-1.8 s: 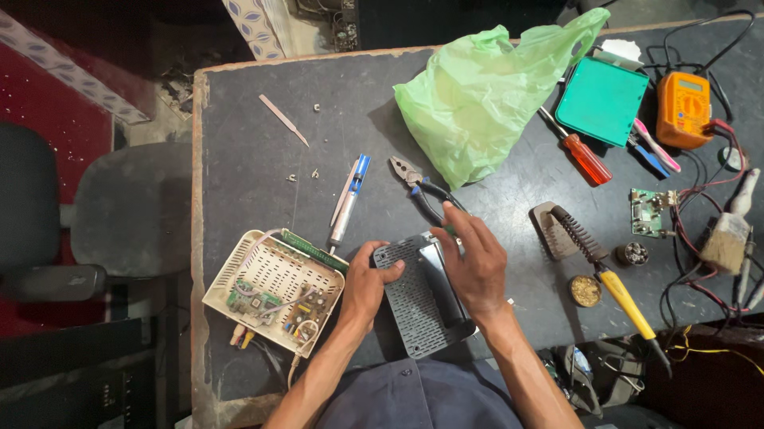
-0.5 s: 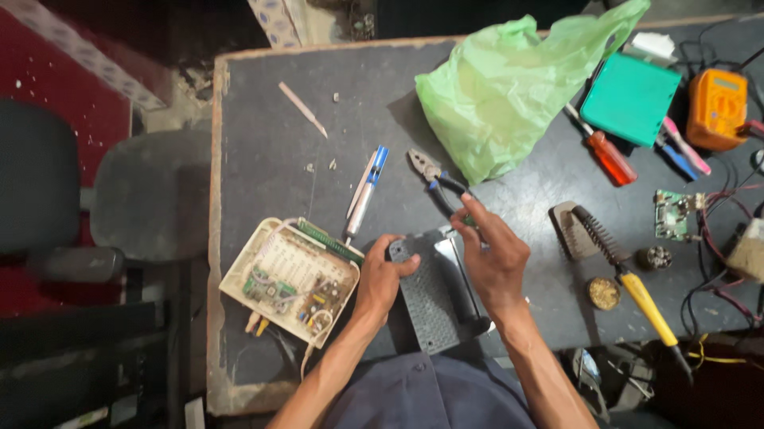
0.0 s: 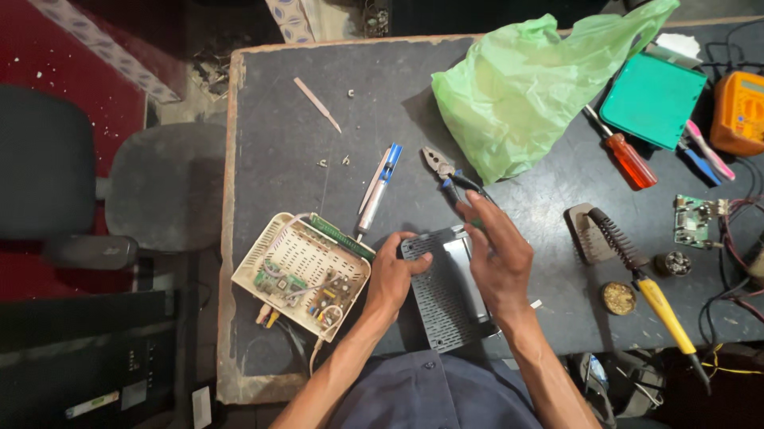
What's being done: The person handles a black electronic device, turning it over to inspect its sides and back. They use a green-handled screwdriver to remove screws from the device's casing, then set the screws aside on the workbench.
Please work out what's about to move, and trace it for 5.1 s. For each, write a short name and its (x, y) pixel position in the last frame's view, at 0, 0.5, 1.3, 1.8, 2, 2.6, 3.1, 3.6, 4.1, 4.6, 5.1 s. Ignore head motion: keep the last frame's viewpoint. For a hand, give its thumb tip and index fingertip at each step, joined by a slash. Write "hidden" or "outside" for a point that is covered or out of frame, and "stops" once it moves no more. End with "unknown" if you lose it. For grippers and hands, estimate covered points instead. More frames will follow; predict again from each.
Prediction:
black set-top box: (451, 290) (451, 291) (451, 291) (450, 291) (450, 293) (452, 291) (447, 291) (441, 266) (445, 259) (439, 246) (438, 241)
green-handled screwdriver: (475, 223) (473, 223) (475, 225) (482, 222) (483, 226) (483, 225) (542, 226) (504, 243) (501, 242) (513, 243) (525, 269)
left hand: (431, 258)/(418, 240) (429, 258)/(416, 242) (430, 258)/(421, 242) (431, 260)/(420, 243) (430, 258)/(421, 241) (431, 257)/(422, 240) (429, 258)/(421, 242) (427, 241)/(398, 211) (449, 259)/(429, 207) (471, 295)/(441, 214) (470, 295)/(444, 219)
right hand: (472, 228)/(474, 196) (470, 223)/(474, 197) (473, 232)/(475, 208) (479, 224)/(481, 202) (479, 227)/(481, 201) (479, 229)/(481, 201) (540, 223)/(551, 206) (492, 255)/(488, 249) (492, 259)/(485, 253) (494, 261)/(495, 245) (506, 267)/(505, 259)

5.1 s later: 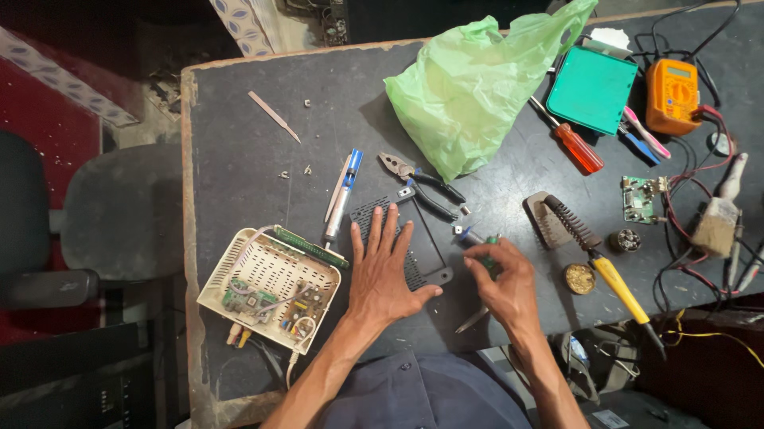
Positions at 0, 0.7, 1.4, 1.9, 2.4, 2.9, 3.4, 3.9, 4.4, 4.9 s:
green-handled screwdriver: (487, 262) (473, 280) (474, 272) (465, 273) (461, 272) (460, 269) (457, 271) (457, 275) hidden hidden
right hand: (470, 262)/(468, 255) (453, 273)/(450, 256) (471, 272)/(481, 235) (458, 274)/(467, 241) (461, 273)/(464, 242) (463, 276)/(465, 244) (449, 276)/(453, 246) (443, 274)/(453, 243) (442, 275)/(449, 248) (443, 273)/(447, 249)

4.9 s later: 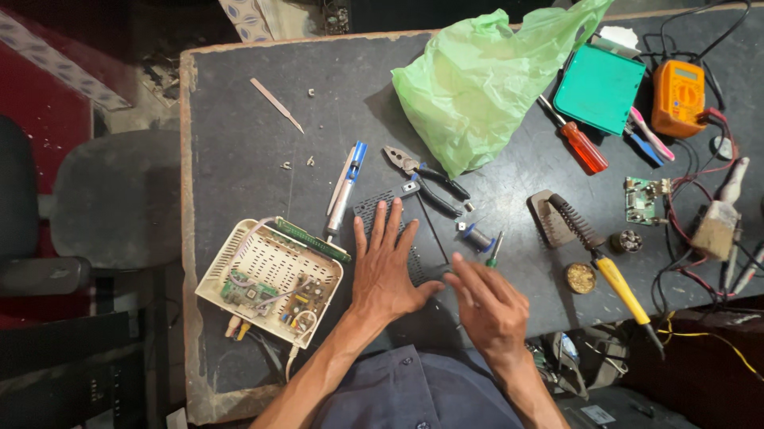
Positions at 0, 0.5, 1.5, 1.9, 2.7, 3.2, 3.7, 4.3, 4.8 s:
left hand: (440, 291)/(412, 221) (440, 291)/(413, 222) (442, 294)/(413, 226) (444, 297)/(413, 225) (448, 293)/(402, 213) (447, 294)/(397, 209) stops
right hand: (450, 272)/(456, 248) (457, 274)/(455, 248) (463, 282)/(462, 256) (459, 278)/(462, 257) (465, 286)/(460, 259) (460, 278)/(467, 252) (458, 277)/(467, 251) (456, 278)/(465, 250) (463, 271)/(462, 246)

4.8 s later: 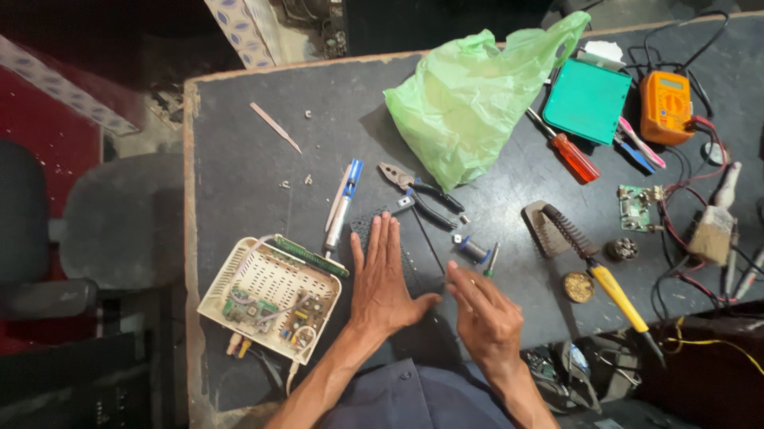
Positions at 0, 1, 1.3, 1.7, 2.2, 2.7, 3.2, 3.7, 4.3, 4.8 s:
black set-top box: (400, 256) (397, 258) (398, 258) (398, 259) (398, 259) (414, 255) (430, 257) (426, 258) (441, 262) (436, 265)
green-handled screwdriver: hidden hidden hidden (445, 286) (477, 290) (498, 290) (500, 294) (503, 284) (507, 284) (496, 282)
left hand: (437, 302)/(387, 221) (437, 302)/(387, 221) (437, 302)/(387, 220) (438, 301)/(386, 219) (432, 279)/(388, 216) (395, 208)/(384, 196) (382, 265)/(364, 218) (380, 263)/(359, 228) (399, 290)/(378, 240) (416, 300)/(391, 227)
right hand: (454, 282)/(451, 257) (443, 286)/(452, 256) (443, 288)/(448, 258) (449, 291)/(450, 259) (469, 290)/(481, 259) (482, 285)/(492, 260) (461, 285)/(471, 259) (464, 278)/(475, 256) (471, 280)/(484, 246) (469, 280)/(475, 254)

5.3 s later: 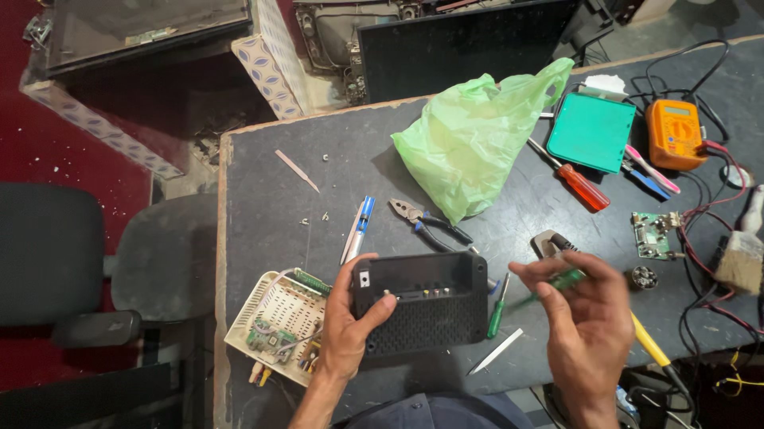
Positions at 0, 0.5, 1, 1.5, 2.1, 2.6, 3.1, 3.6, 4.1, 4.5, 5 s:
black set-top box: (420, 303) (422, 313) (446, 314) (446, 327) (432, 339) (433, 340) (430, 343) (428, 341) (421, 335) (420, 303) (424, 254)
green-handled screwdriver: (556, 284) (512, 315) hidden hidden hidden (531, 298) (456, 290) (441, 292) (438, 294) (446, 289) (460, 271)
left hand: (393, 301)/(375, 258) (386, 316)/(369, 269) (432, 320)/(430, 280) (425, 325)/(422, 307) (450, 317)/(443, 273) (423, 287)/(420, 269) (424, 288)/(421, 270) (425, 287)/(423, 269) (421, 282)/(419, 263) (426, 276)/(423, 247) (429, 256)/(435, 223)
right hand: (544, 289)/(567, 258) (475, 305)/(482, 280) (460, 335)/(469, 290) (468, 321)/(477, 296) (457, 316)/(445, 282) (505, 299)/(516, 267) (453, 294)/(470, 264) (444, 298)/(448, 269) (444, 309)/(448, 283) (466, 318)/(461, 285) (474, 292)/(473, 275)

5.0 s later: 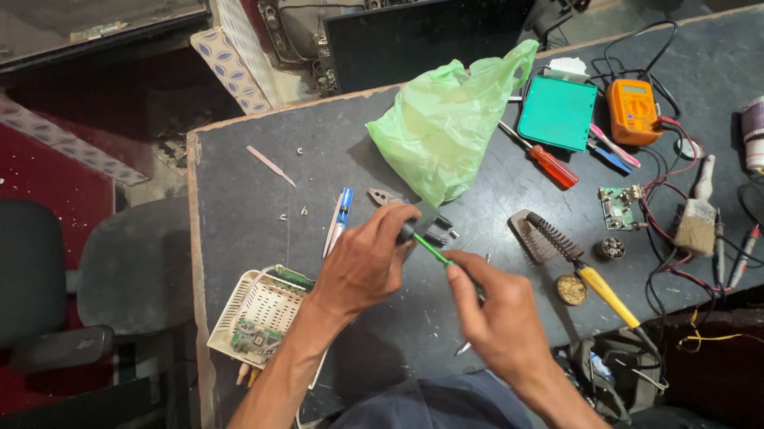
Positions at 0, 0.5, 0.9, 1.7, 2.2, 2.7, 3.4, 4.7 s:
black set-top box: (403, 241) (416, 242) (420, 241) (420, 239) (416, 236) (406, 248) stops
green-handled screwdriver: (439, 256) (445, 256) (444, 258) (441, 258) (421, 256) (456, 246) (441, 239) (447, 252)
left hand: (408, 243)/(412, 209) (413, 248)/(423, 217) (415, 252)/(428, 220) (417, 251)/(429, 220) (414, 245)/(406, 218) (388, 247)/(378, 207) (410, 264)/(403, 215) (409, 265)/(406, 209)
right hand: (454, 275)/(452, 259) (456, 260)/(429, 263) (451, 275)/(442, 266) (452, 277)/(453, 262) (435, 265)/(427, 262) (450, 250)/(449, 224) (454, 260)/(447, 238) (455, 264)/(439, 246)

